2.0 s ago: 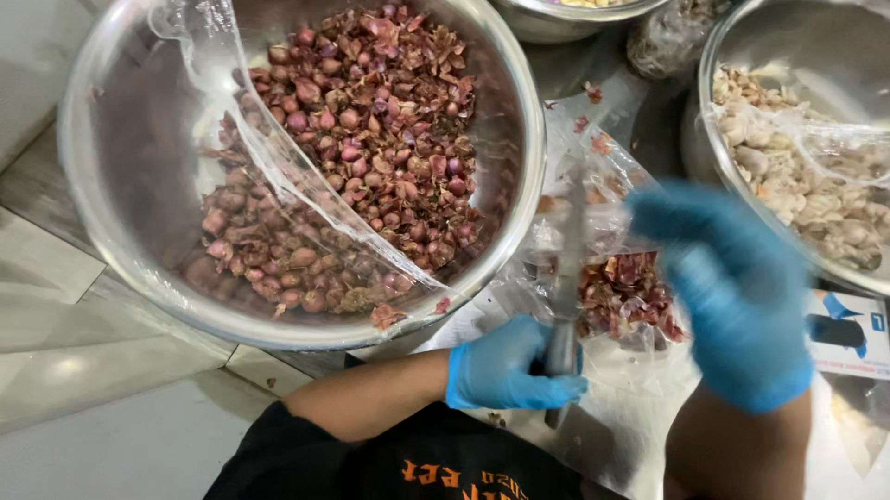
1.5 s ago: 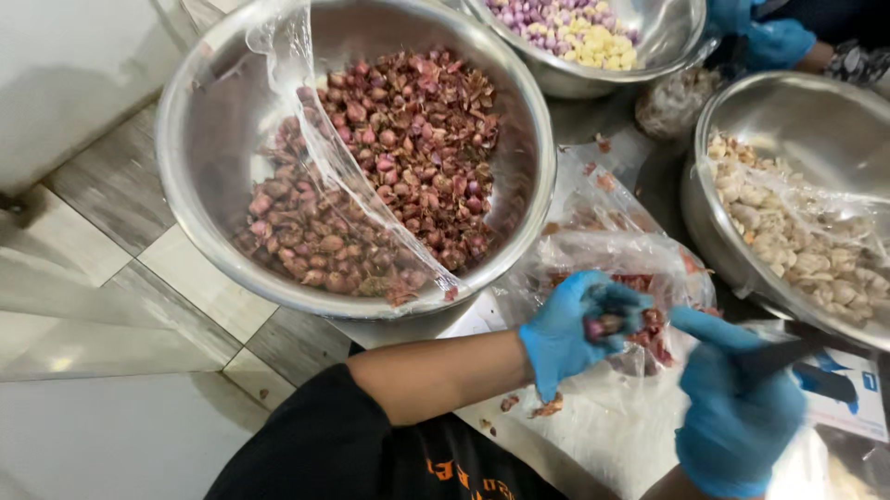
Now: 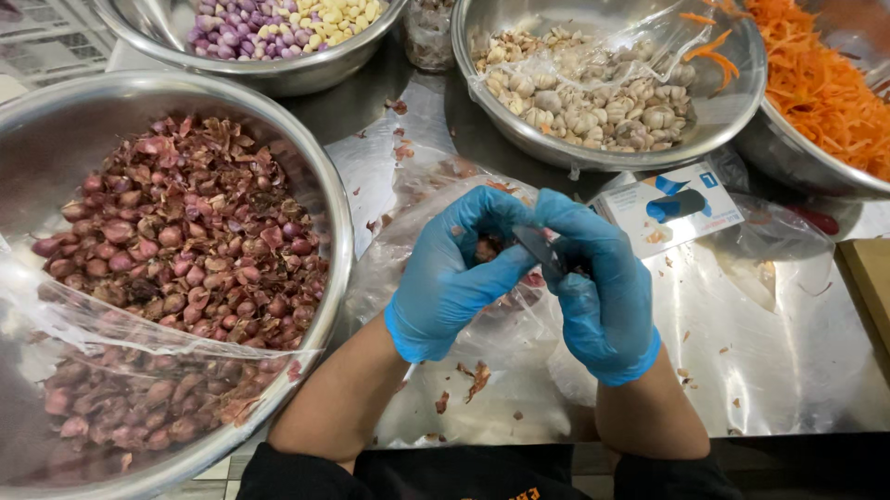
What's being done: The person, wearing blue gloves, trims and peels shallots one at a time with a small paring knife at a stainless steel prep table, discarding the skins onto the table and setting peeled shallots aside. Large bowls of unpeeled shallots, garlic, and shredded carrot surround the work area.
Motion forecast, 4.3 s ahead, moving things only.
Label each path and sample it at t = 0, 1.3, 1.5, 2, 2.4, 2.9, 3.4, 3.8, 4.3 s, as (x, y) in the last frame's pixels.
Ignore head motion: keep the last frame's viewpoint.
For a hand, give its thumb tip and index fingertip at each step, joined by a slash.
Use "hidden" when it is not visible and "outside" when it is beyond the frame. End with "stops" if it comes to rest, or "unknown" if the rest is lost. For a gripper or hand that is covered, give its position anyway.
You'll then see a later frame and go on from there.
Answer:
paring knife with dark handle: (542, 254) (592, 212) (591, 200) (587, 214) (566, 206) (529, 229) (534, 206) (560, 224) (531, 218)
small purple shallot: hidden (548, 224) (549, 217) (543, 233) (533, 219) (523, 211) (524, 205) (522, 221) (514, 200)
small brownish-pink shallot: (485, 250) (493, 241) hidden hidden hidden hidden hidden hidden (471, 219)
left hand: (529, 254)/(531, 229) (546, 245)/(544, 214) (546, 242)/(542, 203) (535, 238)/(542, 229) (522, 217)/(531, 218) (515, 220)/(520, 204) (523, 214)/(532, 196) (515, 227)/(527, 200) (504, 211)/(518, 180)
right hand: (572, 274)/(564, 218) (606, 250)/(579, 234) (601, 232)/(568, 225) (618, 235)/(564, 239) (581, 245)/(579, 184) (546, 259)/(544, 188) (546, 250)/(551, 183) (581, 248)/(539, 195) (550, 254)/(544, 172)

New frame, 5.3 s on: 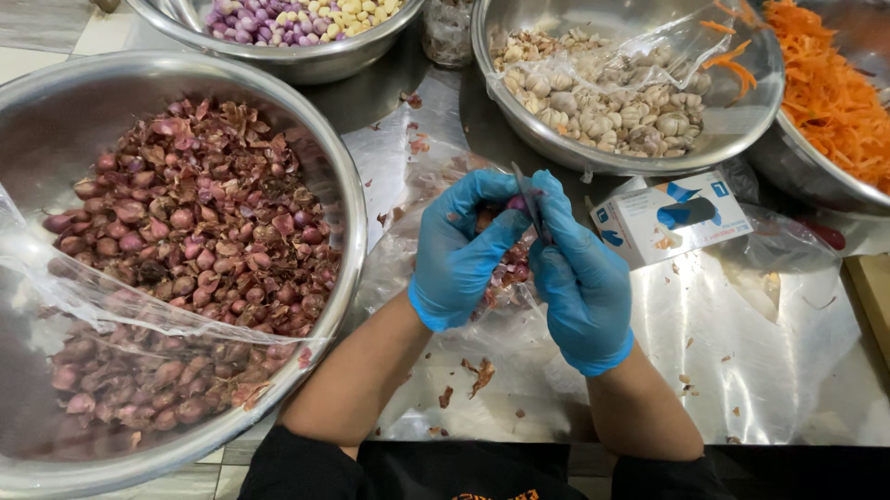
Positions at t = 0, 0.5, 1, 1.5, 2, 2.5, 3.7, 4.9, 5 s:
paring knife with dark handle: (533, 211) (540, 223) (553, 206) (542, 219) (552, 204) (566, 209) (400, 234) (549, 226) (564, 225)
small purple shallot: (517, 206) (526, 205) (529, 210) (527, 210) (527, 192) (520, 198) hidden (526, 232) (536, 229)
small brownish-pink shallot: (485, 219) (486, 217) (483, 225) (484, 228) hidden hidden hidden (479, 243) (488, 238)
left hand: (522, 214)/(524, 193) (526, 218)/(535, 186) (530, 221)/(535, 189) (526, 223)/(530, 193) (513, 203)/(524, 175) (519, 201)/(522, 190) (416, 184)/(412, 171) (511, 244)/(512, 224) (523, 241)/(527, 218)
right hand: (545, 253)/(547, 197) (554, 256)/(567, 179) (564, 250)/(557, 189) (555, 254)/(554, 186) (561, 248)/(552, 190) (564, 241)/(577, 165) (428, 263)/(442, 217) (560, 246)/(544, 234) (576, 245)/(557, 235)

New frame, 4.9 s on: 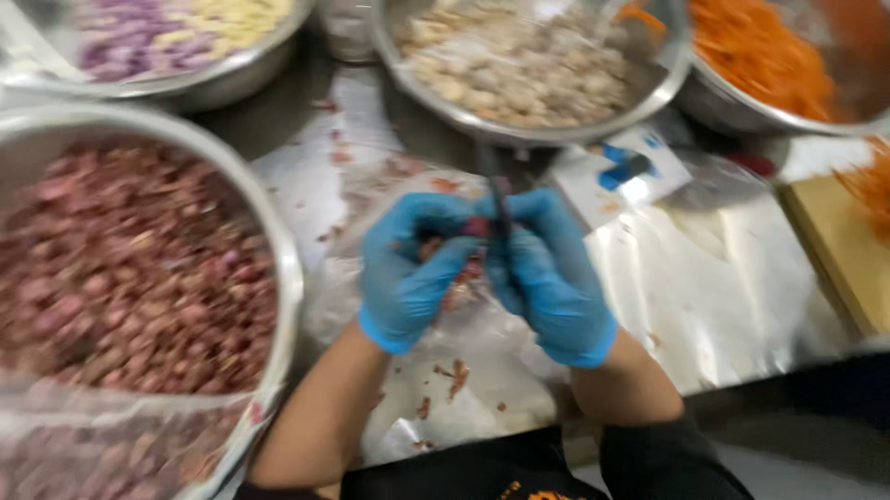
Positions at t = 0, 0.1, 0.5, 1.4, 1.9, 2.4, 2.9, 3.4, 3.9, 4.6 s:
paring knife with dark handle: (498, 215) (512, 212) (479, 231) (512, 217) (495, 228) (461, 267) (476, 275) (452, 285) (453, 274) (463, 282)
small purple shallot: (477, 226) (485, 221) (478, 221) (483, 216) (471, 214) (452, 252) (443, 264) (449, 271) stops
small brownish-pink shallot: (431, 247) (439, 240) (434, 232) (445, 229) (430, 229) (425, 253) (420, 274) (416, 292) stops
left hand: (465, 241)/(461, 221) (475, 236)/(474, 212) (465, 225)/(465, 204) (481, 230)/(471, 201) (468, 227)/(460, 204) (441, 264)/(440, 249) (432, 267)/(438, 252) (438, 284)/(440, 260) stops
right hand: (512, 234)/(495, 224) (528, 230)/(508, 224) (510, 260)/(502, 182) (535, 239)/(491, 194) (506, 254)/(491, 176) (472, 280)/(456, 233) (491, 281)/(462, 249) (474, 304)/(460, 249) (479, 301)/(462, 257) (481, 302)/(468, 257)

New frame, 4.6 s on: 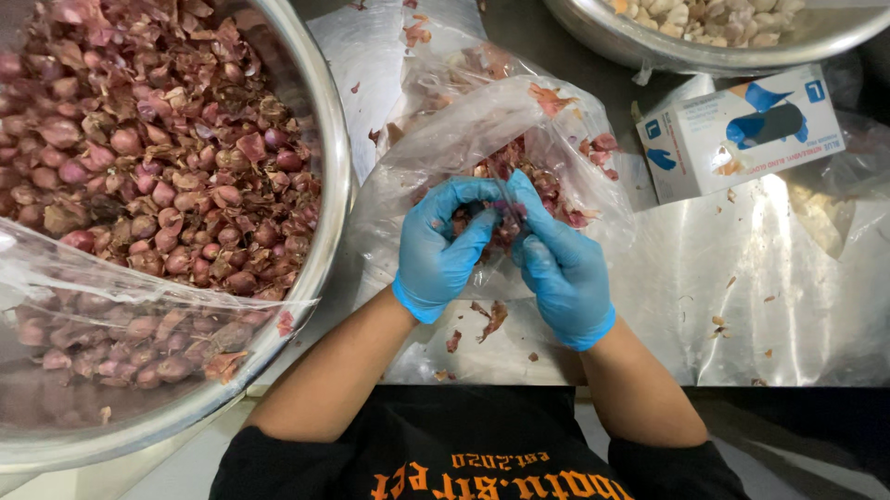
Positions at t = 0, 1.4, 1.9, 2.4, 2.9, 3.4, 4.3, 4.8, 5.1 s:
paring knife with dark handle: (510, 219) (519, 212) (526, 224) (525, 224) (541, 227) (577, 211) (488, 222) (485, 202) (550, 193)
small purple shallot: (501, 208) (500, 201) (496, 201) (493, 203) (497, 207) (499, 204) (491, 207) (482, 187) (490, 184)
left hand: (490, 214)/(495, 197) (484, 203)/(495, 180) (496, 206)/(502, 188) (494, 208)/(502, 189) (490, 217)/(495, 196) (496, 208)/(502, 192) (486, 226)/(484, 185) (471, 192)/(487, 171) (478, 194)/(481, 174)
right hand: (526, 245)/(523, 193) (524, 239)/(517, 178) (547, 233)/(508, 197) (550, 235)/(507, 204) (564, 225)/(509, 186) (589, 222)/(560, 160) (514, 254)/(509, 195) (509, 239)/(505, 188) (544, 230)/(566, 156)

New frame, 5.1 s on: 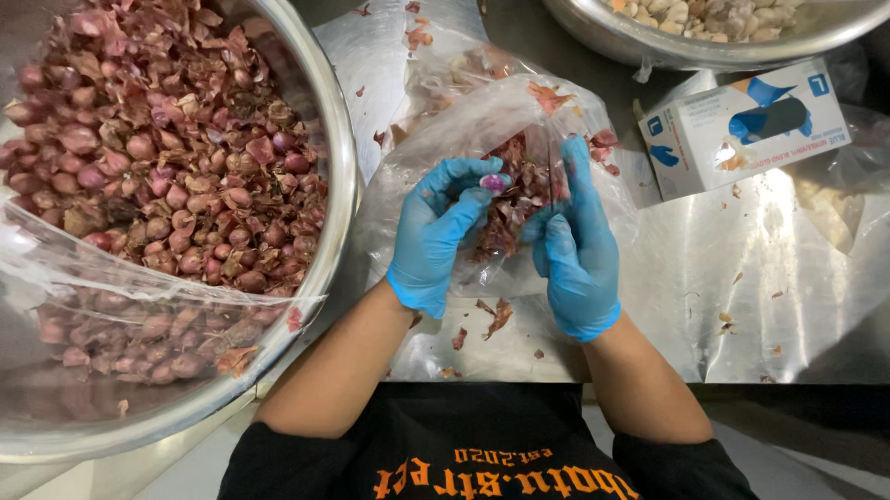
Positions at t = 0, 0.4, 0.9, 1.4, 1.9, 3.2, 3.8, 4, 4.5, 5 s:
paring knife with dark handle: (553, 192) (498, 206) (527, 184) (529, 175) (521, 190) (517, 235) (531, 211) (543, 214) (505, 199) (504, 205)
small brownish-pink shallot: (460, 210) (460, 212) (439, 208) (458, 188) (475, 170) (512, 224) (504, 210) (504, 209) (490, 192) (494, 196)
left hand: (482, 193)/(485, 174) (487, 210)/(490, 189) (481, 190)/(480, 166) outside (462, 180)/(470, 148) (506, 226)/(510, 216) (510, 225)/(510, 193) (502, 211)/(516, 196) (484, 198)/(485, 176) (491, 203)/(494, 188)
right hand: (548, 228)/(569, 154) (522, 241)/(517, 181) (536, 222)/(536, 165) (529, 211)/(540, 152) (523, 221)/(538, 154) (528, 237)/(531, 205) (547, 212)/(529, 214) (565, 212)/(530, 204) (518, 234)/(521, 161) (520, 243)/(511, 175)

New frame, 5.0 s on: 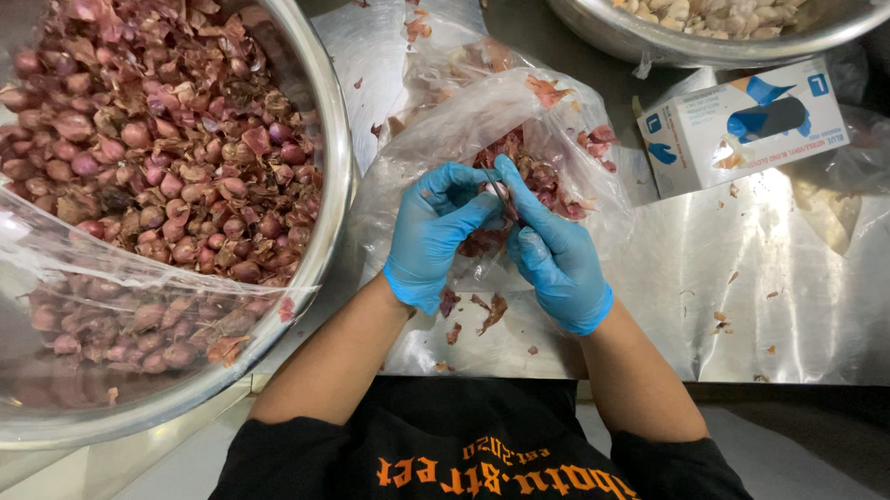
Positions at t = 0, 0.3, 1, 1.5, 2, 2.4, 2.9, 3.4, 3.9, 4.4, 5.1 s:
paring knife with dark handle: (502, 201) (510, 206) (525, 210) (514, 203) (505, 201) (496, 195) (531, 196) (499, 197) (495, 192) (542, 190) (515, 200)
small brownish-pink shallot: (492, 192) (493, 191) (490, 182) (489, 188) (489, 198) (488, 203) (501, 202) (496, 188) (489, 193) (507, 205) (497, 195)
left hand: (489, 199)/(492, 184) (489, 197)/(492, 184) (491, 189)/(492, 168) (493, 207)/(484, 171) (497, 207)/(479, 191) (501, 218)/(487, 201) (502, 217)/(500, 185) (493, 209)/(497, 171) (493, 206)/(490, 186) (504, 218)/(510, 185) (497, 211)/(506, 175)
right hand: (517, 239)/(510, 171) (520, 232)/(506, 178) (547, 219)/(509, 188) (527, 236)/(519, 160) (513, 237)/(504, 170) (511, 227)/(505, 173) (535, 211)/(518, 171) (516, 231)/(518, 157) (509, 224)/(510, 166) (545, 203)/(537, 178) (524, 226)/(522, 170)

